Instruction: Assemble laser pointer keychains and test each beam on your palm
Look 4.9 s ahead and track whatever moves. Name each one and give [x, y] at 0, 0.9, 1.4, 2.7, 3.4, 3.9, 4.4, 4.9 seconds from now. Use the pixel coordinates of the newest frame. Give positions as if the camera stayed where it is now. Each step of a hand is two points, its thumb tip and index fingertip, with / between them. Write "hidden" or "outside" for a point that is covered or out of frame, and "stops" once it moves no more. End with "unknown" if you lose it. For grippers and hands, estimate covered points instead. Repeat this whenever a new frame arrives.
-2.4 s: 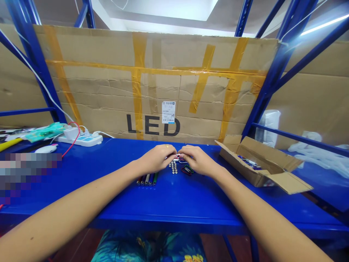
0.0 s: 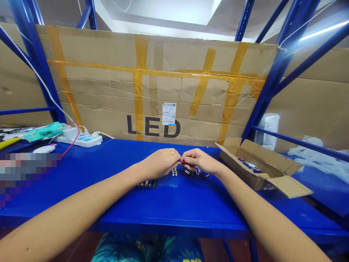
red laser pointer: [183, 162] [168, 139] [165, 143] [172, 158] [173, 158] [172, 159] [172, 156] [180, 154]
red pointer's carabiner clip: hidden hidden hidden [183, 161] [181, 160] [183, 156] [186, 151] [188, 146]
left hand: [181, 162]/[178, 164] [162, 135]/[159, 137] [175, 143]/[172, 147] [177, 160]/[176, 161] [175, 160]/[175, 156] [167, 158]/[168, 154] [165, 156]/[165, 153] [176, 153]/[175, 153]
right hand: [182, 160]/[185, 165] [185, 177]/[185, 176] [187, 177]/[188, 177] [181, 157]/[183, 165] [183, 157]/[180, 163] [178, 158]/[176, 162] [182, 153]/[178, 157] [187, 143]/[187, 148]

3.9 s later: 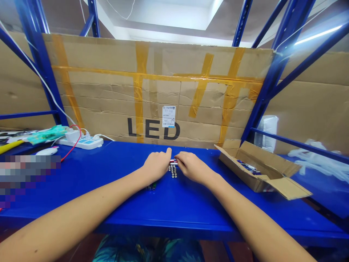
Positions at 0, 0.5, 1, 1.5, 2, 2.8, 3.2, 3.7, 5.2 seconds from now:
red laser pointer: [172, 161] [172, 158] [179, 156] [177, 152] [180, 153] [182, 153] stops
red pointer's carabiner clip: [183, 158] [185, 153] [187, 148] [186, 149] hidden hidden hidden hidden hidden
left hand: [166, 160]/[167, 156] [164, 158]/[164, 155] [175, 155]/[174, 155] [178, 156]/[177, 153] [177, 146]/[174, 147] [157, 131]/[173, 140] [158, 132]/[174, 140] stops
right hand: [177, 160]/[175, 164] [181, 155]/[177, 159] [186, 145]/[186, 150] [186, 150]/[183, 149] [181, 156]/[178, 156] [184, 155]/[181, 155] [184, 154]/[180, 152] stops

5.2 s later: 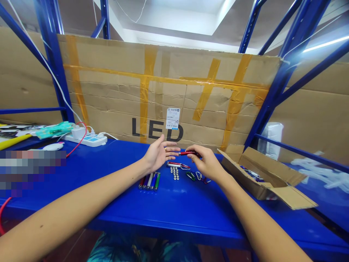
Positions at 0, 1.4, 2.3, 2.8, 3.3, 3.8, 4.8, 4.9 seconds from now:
red laser pointer: [188, 154] [189, 154] [180, 154] [178, 154] [178, 157] [176, 161] stops
red pointer's carabiner clip: hidden hidden [189, 156] [187, 157] [187, 159] [185, 164] hidden hidden
left hand: [164, 134]/[177, 143] [165, 134]/[178, 144] [173, 154]/[174, 153] [173, 154]/[174, 153] [172, 155]/[173, 156] [171, 159]/[173, 160] [163, 164]/[164, 165] [161, 169]/[161, 170]
right hand: [189, 154]/[185, 153] [189, 154]/[183, 154] [188, 157]/[186, 155] [186, 157]/[183, 157] [188, 159]/[183, 158] [188, 162]/[183, 164] [184, 162]/[180, 164] [179, 164]/[175, 167]

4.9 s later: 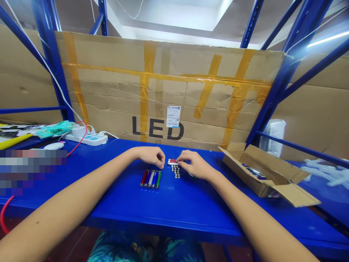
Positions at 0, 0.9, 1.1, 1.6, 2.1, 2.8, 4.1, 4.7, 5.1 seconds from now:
green laser pointer: [159, 179] [183, 189] [187, 175] [189, 170] [188, 167] [188, 167] [188, 162] stops
left hand: [162, 168]/[162, 168] [169, 180]/[166, 171] [178, 175]/[175, 172] [178, 176]/[178, 178] [170, 172]/[173, 175] [168, 174]/[170, 176] [176, 164]/[178, 166] [170, 173]/[172, 175] [182, 162]/[184, 163]
right hand: [180, 162]/[176, 165] [192, 190]/[188, 194] [196, 179]/[192, 178] [194, 171]/[192, 171] [193, 167]/[185, 165] [192, 168]/[185, 165] [189, 162]/[186, 161] [192, 165]/[186, 164] [190, 166]/[184, 164]

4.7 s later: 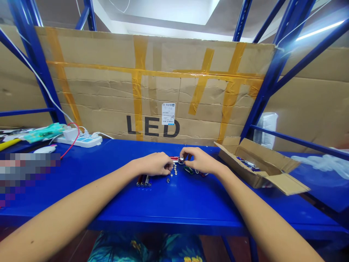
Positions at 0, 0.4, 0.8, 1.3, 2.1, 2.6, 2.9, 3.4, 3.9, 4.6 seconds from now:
green laser pointer: [183, 161] [183, 160] [183, 160] [182, 161] [182, 161] [182, 160] [182, 157] [185, 151] [180, 152] [181, 153]
small silver end cap: [168, 180] [168, 180] [168, 180] [168, 180] [168, 180] [171, 161] [173, 150] [178, 150] [177, 152] [177, 153]
left hand: [167, 170]/[169, 173] [178, 159]/[180, 160] [174, 166]/[174, 167] [170, 174]/[170, 176] [178, 160]/[181, 159] [166, 181]/[170, 184] [175, 155]/[175, 157] [178, 150]/[176, 151] [179, 152]/[177, 153] [178, 154]/[177, 155]
right hand: [188, 162]/[182, 161] [186, 163]/[181, 162] [186, 161]/[182, 161] [187, 162]/[182, 161] [184, 163]/[180, 161] [186, 162]/[181, 160] [184, 161]/[180, 159] [183, 154]/[178, 149] [181, 152]/[178, 155] [181, 154]/[178, 155]

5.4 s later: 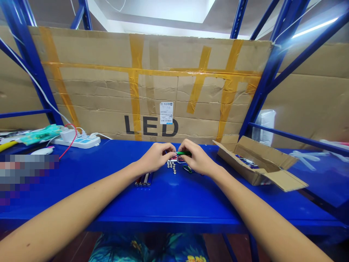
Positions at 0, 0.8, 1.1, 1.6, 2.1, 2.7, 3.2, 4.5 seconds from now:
green laser pointer: [183, 154] [179, 156] [183, 156] [182, 156] [181, 160] [184, 159] [182, 157] [166, 149]
green carabiner clip: [187, 169] [187, 169] [187, 169] [187, 169] [187, 169] [187, 169] [187, 169] [180, 161]
left hand: [176, 154]/[175, 155] [177, 158]/[179, 159] [176, 155]/[178, 156] [176, 156]/[178, 157] [175, 158]/[180, 161] [181, 160]/[181, 163] [178, 157]/[178, 160] [177, 149]/[174, 154]
right hand: [183, 155]/[181, 155] [179, 154]/[186, 163] [179, 159]/[180, 155] [177, 159]/[180, 160] [178, 155]/[184, 163] [182, 158]/[183, 154] [178, 160]/[182, 157] [186, 164]/[185, 166]

